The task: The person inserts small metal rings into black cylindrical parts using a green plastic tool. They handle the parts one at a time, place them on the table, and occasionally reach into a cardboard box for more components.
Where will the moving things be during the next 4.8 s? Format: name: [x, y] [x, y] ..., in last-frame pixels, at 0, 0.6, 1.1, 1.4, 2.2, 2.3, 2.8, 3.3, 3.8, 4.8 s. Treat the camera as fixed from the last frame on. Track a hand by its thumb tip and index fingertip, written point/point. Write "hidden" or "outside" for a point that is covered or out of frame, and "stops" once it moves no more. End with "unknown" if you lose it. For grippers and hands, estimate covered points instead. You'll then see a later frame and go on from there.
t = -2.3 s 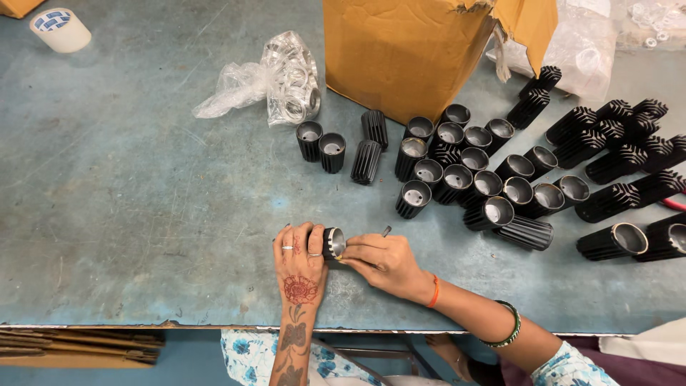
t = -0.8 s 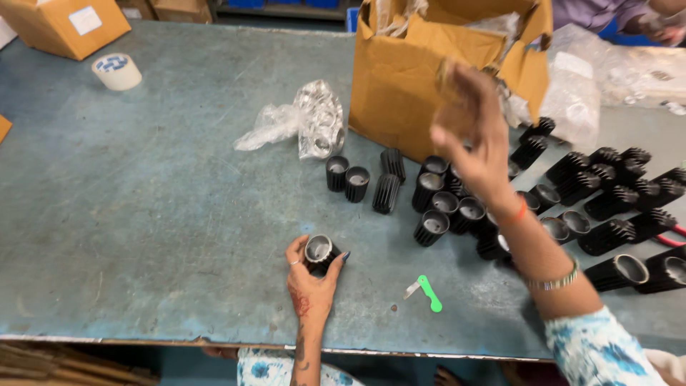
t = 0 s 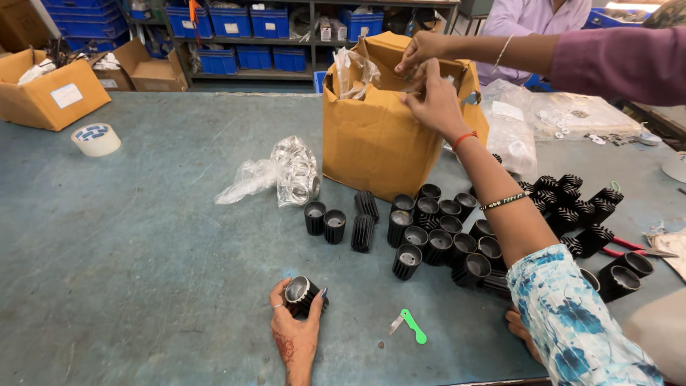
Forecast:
black finned cylinder: [302, 296] [302, 294] [316, 287] [318, 287] [539, 198] [626, 189] [512, 176] [503, 193] [493, 197] [493, 197]
left hand: [322, 294]/[288, 279] [324, 291]/[291, 277] [331, 291]/[308, 265] [333, 294]/[297, 264] [324, 294]/[325, 281] [332, 298]/[334, 286] [343, 303]/[347, 296] [343, 303]/[347, 296] [336, 308]/[339, 302] [327, 316]/[331, 307]
right hand: [404, 97]/[419, 79] [431, 82]/[431, 76] [421, 78]/[421, 57] [370, 208]/[367, 185] [550, 213]/[571, 161] [639, 187]/[682, 142] [503, 174]/[512, 167] [497, 177]/[501, 163] [469, 231]/[474, 221] [441, 254]/[448, 247]

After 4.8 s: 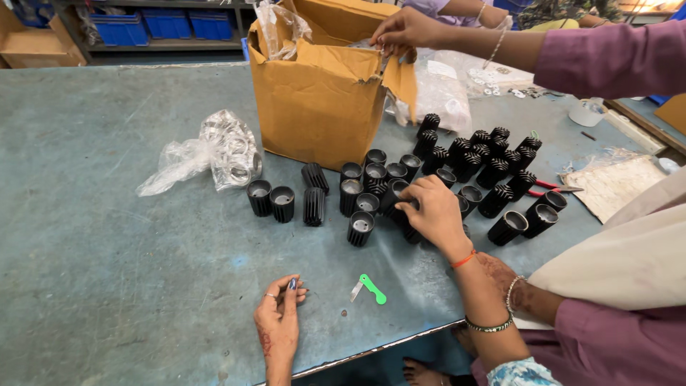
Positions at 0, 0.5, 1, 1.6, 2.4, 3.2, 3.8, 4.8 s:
black finned cylinder: [394, 196] [292, 282] [291, 269] [285, 266] [292, 262] [293, 261] [292, 256] [315, 254]
left hand: [292, 286]/[295, 277] [313, 279]/[277, 254] [310, 263]/[286, 248] [300, 266]/[283, 241] [302, 265]/[289, 236] [305, 263]/[289, 233] [308, 245]/[287, 229] [309, 232]/[316, 233]
right hand: [396, 208]/[403, 200] [308, 285]/[313, 267] [308, 267]/[301, 241] [306, 260]/[305, 248] [307, 262]/[308, 251] [307, 259]/[313, 248] [314, 246]/[304, 227] [337, 246]/[334, 240]

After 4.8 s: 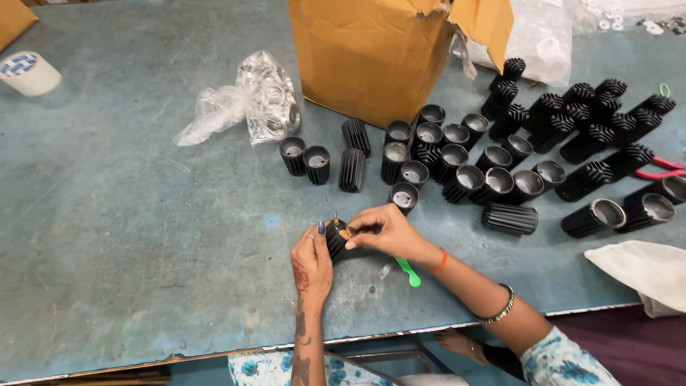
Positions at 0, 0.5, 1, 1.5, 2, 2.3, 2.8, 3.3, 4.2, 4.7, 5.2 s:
black finned cylinder: [336, 237] [327, 235] [326, 234] [331, 234] [326, 239] [322, 241] [328, 239] [329, 236] [336, 240] stops
yellowish tape scrap: [344, 233] [336, 231] [335, 230] [343, 233] [344, 247] [349, 238] [346, 235] [343, 239] [353, 223] [348, 227] [349, 217]
left hand: [318, 228]/[329, 226] [309, 230]/[316, 223] [309, 229]/[313, 223] [319, 230]/[320, 223] [299, 229]/[314, 229] [295, 229]/[313, 230] [321, 230]/[326, 228] [316, 224]/[322, 226] [315, 225]/[331, 226] [366, 258]/[338, 222] [359, 261]/[345, 220]
right hand: [351, 245]/[349, 236] [342, 242]/[345, 230] [343, 239]/[346, 226] [349, 237]/[348, 231] [351, 244]/[348, 238] [351, 239]/[341, 222] [346, 248]/[349, 240] [346, 242]/[350, 234] [356, 218]/[345, 214] [353, 232]/[353, 224] [356, 224]/[350, 223]

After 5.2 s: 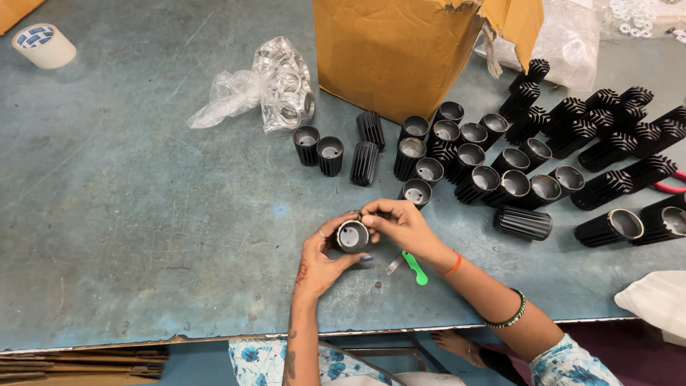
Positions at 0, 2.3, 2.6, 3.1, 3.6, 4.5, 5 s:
black finned cylinder: [350, 236] [339, 219] [331, 227] [328, 235] [341, 244] [345, 243] [338, 240]
left hand: [367, 258]/[355, 216] [326, 208]/[335, 196] [318, 214]/[331, 200] [323, 231]/[329, 207] [351, 252]/[336, 224] [349, 242]/[335, 208] [339, 247]/[334, 213]
right hand: [367, 220]/[360, 219] outside outside [414, 11]/outside [364, 231]/[358, 226] [364, 255]/[358, 244] [354, 264]/[344, 253]

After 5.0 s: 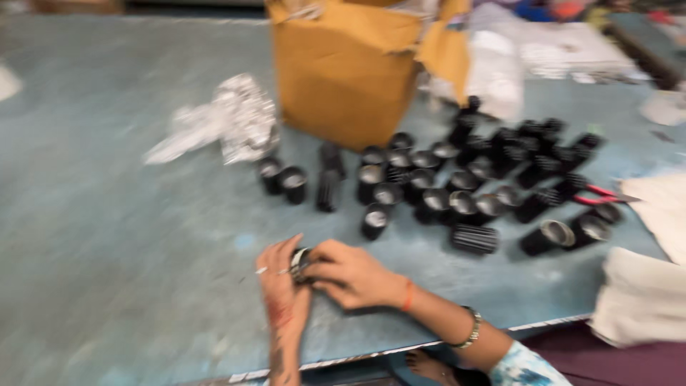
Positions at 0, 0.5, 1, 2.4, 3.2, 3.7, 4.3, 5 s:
black finned cylinder: [302, 265] [301, 266] [303, 262] [304, 260] [307, 264] [311, 265] [303, 262] [287, 265]
curved black tape strip: hidden hidden hidden [313, 234] [321, 239] [322, 241] [329, 248] [342, 213]
left hand: [304, 272]/[297, 238] [303, 277]/[297, 243] [312, 271]/[291, 242] [314, 261]/[291, 233] [320, 268]/[297, 240] [325, 274]/[301, 241] [316, 265]/[298, 243] [260, 255]/[288, 250]
right hand: [318, 288]/[307, 277] [311, 286]/[314, 277] [320, 267]/[325, 259] [328, 253]/[323, 229] [333, 254]/[333, 246] [332, 253]/[336, 248] [334, 254]/[337, 248] [346, 245]/[343, 229]

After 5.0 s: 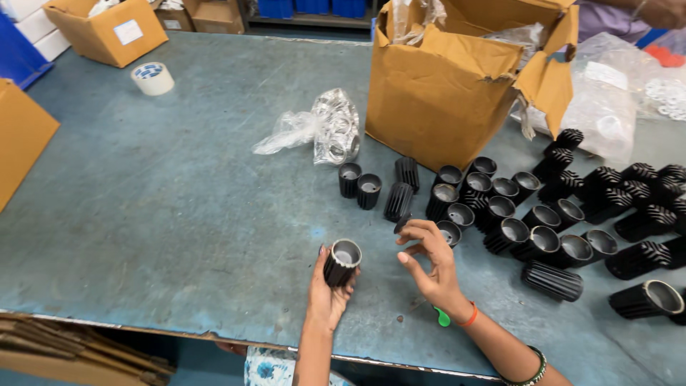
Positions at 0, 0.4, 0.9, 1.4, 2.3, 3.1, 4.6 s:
black finned cylinder: [342, 263] [336, 249] [338, 267] [335, 269] [331, 271] [584, 115] [607, 210]
curved black tape strip: [402, 223] [408, 229] [482, 11] hidden hidden hidden hidden
left hand: [320, 248]/[345, 250] [328, 252]/[331, 235] [340, 281]/[331, 251] [337, 284]/[331, 254] [327, 270]/[321, 251] [330, 270]/[334, 256] [354, 298]/[357, 279]
right hand: [401, 254]/[400, 238] [413, 236]/[409, 236] [487, 46]/[497, 31] [468, 50]/[489, 49] [346, 281]/[316, 215] [546, 135]/[587, 95] [592, 206]/[607, 193]

